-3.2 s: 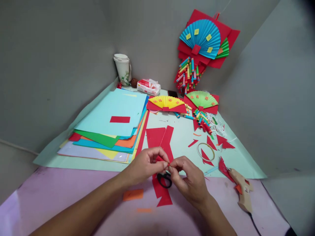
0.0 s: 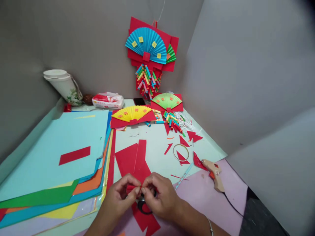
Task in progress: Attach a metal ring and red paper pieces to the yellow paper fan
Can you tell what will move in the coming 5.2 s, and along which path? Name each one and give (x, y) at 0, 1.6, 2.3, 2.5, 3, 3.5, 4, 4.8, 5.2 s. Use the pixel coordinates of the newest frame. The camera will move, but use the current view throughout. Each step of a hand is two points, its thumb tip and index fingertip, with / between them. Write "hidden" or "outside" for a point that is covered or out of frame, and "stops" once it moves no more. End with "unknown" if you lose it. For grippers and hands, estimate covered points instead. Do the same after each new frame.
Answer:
small red paper strip: (138, 187) hidden (128, 189) (126, 187) (121, 182) (130, 194) (142, 205) (138, 193) (134, 193)
thin white tape ring: hidden hidden (175, 108) (168, 109) (149, 155) (138, 174) (144, 190) (148, 177) (145, 178)
right hand: (145, 192)/(143, 192) (180, 124)/(180, 122) (181, 106)/(180, 109) (177, 107)/(176, 110) (149, 168)/(150, 167) (143, 188)/(140, 179) (148, 187)/(139, 184) (150, 182)/(144, 171) (148, 192)/(138, 176)

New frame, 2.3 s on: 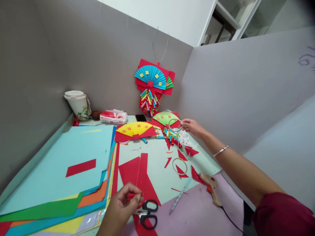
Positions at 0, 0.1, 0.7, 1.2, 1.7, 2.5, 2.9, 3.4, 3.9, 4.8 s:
small red paper strip: (137, 195) (135, 194) (132, 188) (142, 197) (150, 209) (147, 199) (143, 199) stops
thin white tape ring: (175, 125) (170, 126) (154, 166) (145, 182) (152, 195) (154, 184) (152, 185) (151, 186) (151, 185) (149, 204)
left hand: (144, 193)/(139, 197) (141, 192)/(137, 196) (131, 185)/(129, 187) (145, 195)/(145, 197) (154, 209)/(156, 213) (149, 198)/(148, 200) (147, 197)/(145, 199) (146, 197)/(146, 192) (146, 197)/(145, 197) (144, 196)/(144, 197)
right hand: (180, 124)/(179, 126) (177, 124)/(176, 126) (154, 178)/(155, 177) (150, 195)/(147, 187) (155, 193)/(147, 190) (156, 190)/(151, 179) (154, 200)/(146, 183) (154, 202)/(146, 184) (154, 201)/(145, 185) (148, 198)/(149, 201)

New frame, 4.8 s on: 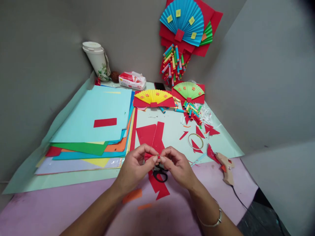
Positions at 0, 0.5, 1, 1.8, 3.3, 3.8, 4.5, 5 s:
small red paper strip: (155, 157) (151, 150) (157, 155) (158, 157) (157, 157) (157, 157) (158, 155) (159, 155)
left hand: (157, 156)/(157, 157) (152, 150)/(150, 150) (154, 156)/(156, 156) (156, 158)/(160, 159) (154, 157)/(159, 157) (154, 157)/(160, 158) (154, 157)/(159, 154) (155, 156)/(160, 153)
right hand: (161, 158)/(161, 161) (167, 155)/(167, 159) (163, 156)/(165, 161) (160, 155)/(163, 161) stops

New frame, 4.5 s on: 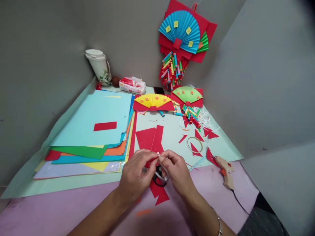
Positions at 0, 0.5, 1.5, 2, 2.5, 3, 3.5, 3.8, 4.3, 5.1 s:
small red paper strip: (157, 158) (158, 158) (157, 159) (157, 158) (157, 161) (156, 163) (156, 163) (157, 165) (157, 164) (158, 162)
left hand: (154, 160)/(158, 158) (154, 160)/(160, 157) (155, 160)/(159, 159) (155, 157)/(157, 159) (155, 160)/(156, 164) (155, 161)/(155, 168) (157, 163)/(156, 169) (157, 165)/(156, 170) (157, 163)/(155, 166) (156, 164)/(161, 161)
right hand: (159, 157)/(160, 163) (160, 156)/(162, 162) (160, 161)/(161, 165) (160, 162)/(159, 166) (160, 166)/(158, 167) (160, 168)/(157, 167) (160, 169)/(158, 169) (160, 172)/(158, 172) (162, 170)/(159, 171) (164, 166)/(160, 165)

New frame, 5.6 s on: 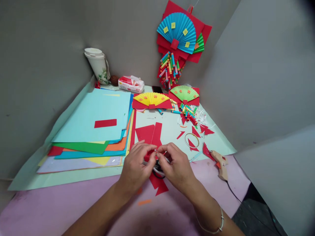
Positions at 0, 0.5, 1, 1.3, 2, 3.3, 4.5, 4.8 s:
small red paper strip: (155, 152) (153, 150) (152, 146) stops
thin white tape ring: (159, 166) (161, 160) (159, 159) (158, 157) stops
left hand: (153, 153)/(157, 150) (151, 151)/(155, 148) (152, 148)/(152, 146) (153, 148)/(152, 146) (154, 148)/(152, 146) (152, 146)/(152, 147) stops
right hand: (161, 155)/(157, 154) (160, 154)/(157, 148) (160, 151)/(155, 150) (159, 150)/(155, 150) (159, 146)/(157, 149) (156, 147)/(154, 149) stops

